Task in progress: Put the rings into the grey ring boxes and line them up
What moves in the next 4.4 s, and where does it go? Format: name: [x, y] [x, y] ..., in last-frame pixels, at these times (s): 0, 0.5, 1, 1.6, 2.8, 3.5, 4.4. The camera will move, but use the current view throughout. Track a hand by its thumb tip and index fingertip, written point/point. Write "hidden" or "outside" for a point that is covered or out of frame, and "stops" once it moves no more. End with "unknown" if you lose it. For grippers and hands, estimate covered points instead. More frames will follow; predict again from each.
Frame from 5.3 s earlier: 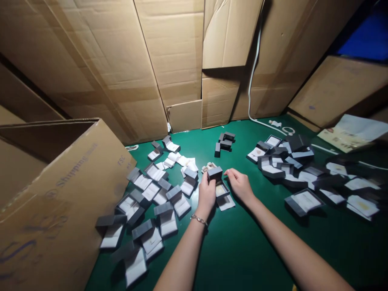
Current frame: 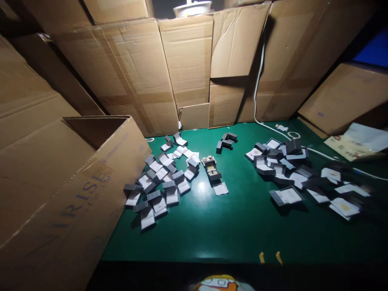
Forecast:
flat white box liner: [220, 188] [220, 188] [222, 188] [215, 168] [215, 173] stops

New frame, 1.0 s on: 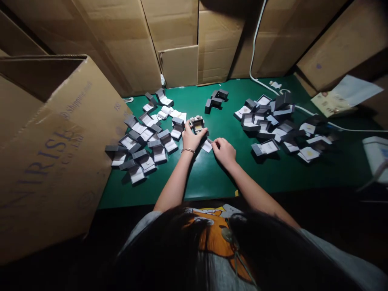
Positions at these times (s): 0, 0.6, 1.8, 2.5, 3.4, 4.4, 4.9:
flat white box liner: [207, 145] [202, 127] [202, 132] stops
white ring cushion insert: [196, 119] [196, 119] [196, 119] [196, 119] [196, 119] [196, 119] [209, 119]
left hand: [205, 130]/[190, 120] [208, 136]/[195, 116] [206, 138]/[201, 129] [207, 139]/[203, 127] [205, 141]/[203, 130] [205, 141]/[199, 128] [205, 140]/[199, 128]
right hand: [213, 143]/[213, 145] [206, 121]/[205, 122] [203, 125]/[206, 123] [204, 128]/[202, 123] [210, 119]/[207, 121] [205, 121]/[200, 119] [209, 122]/[208, 123]

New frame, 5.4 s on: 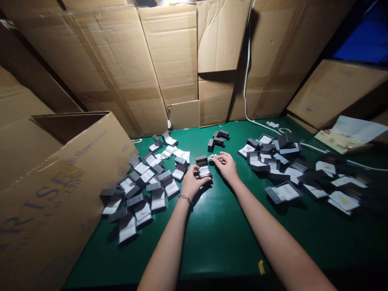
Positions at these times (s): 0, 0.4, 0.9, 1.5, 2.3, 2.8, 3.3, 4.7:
grey ring box: [203, 167] [202, 165] [202, 165] [204, 165] [206, 175] [209, 178] [209, 174] [206, 171]
flat white box liner: [204, 171] [203, 169] [203, 169] [206, 172] [208, 172] [212, 175] hidden hidden
white ring cushion insert: [215, 159] [213, 160] [228, 163] [216, 163] [218, 166] [226, 160] [221, 163] [212, 174]
left hand: [209, 178]/[201, 169] [209, 177]/[198, 170] [208, 175]/[197, 168] [210, 176]/[196, 163] [197, 163]/[196, 163] [202, 165]/[201, 168] [203, 167]/[202, 165] [203, 177]/[201, 160]
right hand: [215, 159]/[215, 160] [213, 165]/[217, 153] [222, 162]/[230, 152] [215, 170]/[219, 155] [218, 169]/[218, 157] [223, 163]/[226, 153] [218, 165]/[220, 155] [209, 176]/[206, 168]

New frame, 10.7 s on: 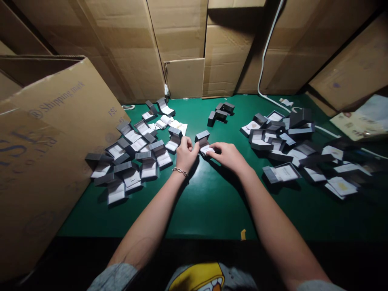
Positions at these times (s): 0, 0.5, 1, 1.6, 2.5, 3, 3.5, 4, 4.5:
left hand: [198, 144]/[193, 146] [205, 151]/[207, 148] [205, 150]/[206, 147] [205, 148]/[206, 148] [206, 149]/[205, 150] [207, 150]/[203, 151] [204, 151]/[203, 151] [203, 151]/[200, 153] [201, 148]/[201, 150]

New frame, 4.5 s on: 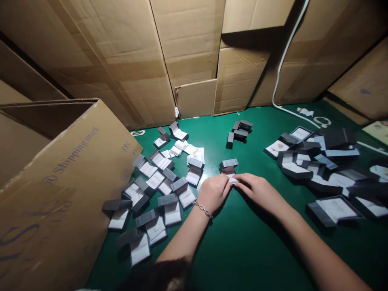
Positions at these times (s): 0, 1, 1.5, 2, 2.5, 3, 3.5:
right hand: [235, 182]/[229, 179] [236, 183]/[229, 180] [235, 183]/[229, 181] [236, 181]/[234, 181] [236, 180]/[237, 183] [238, 181]/[237, 184] [241, 188]/[234, 184]

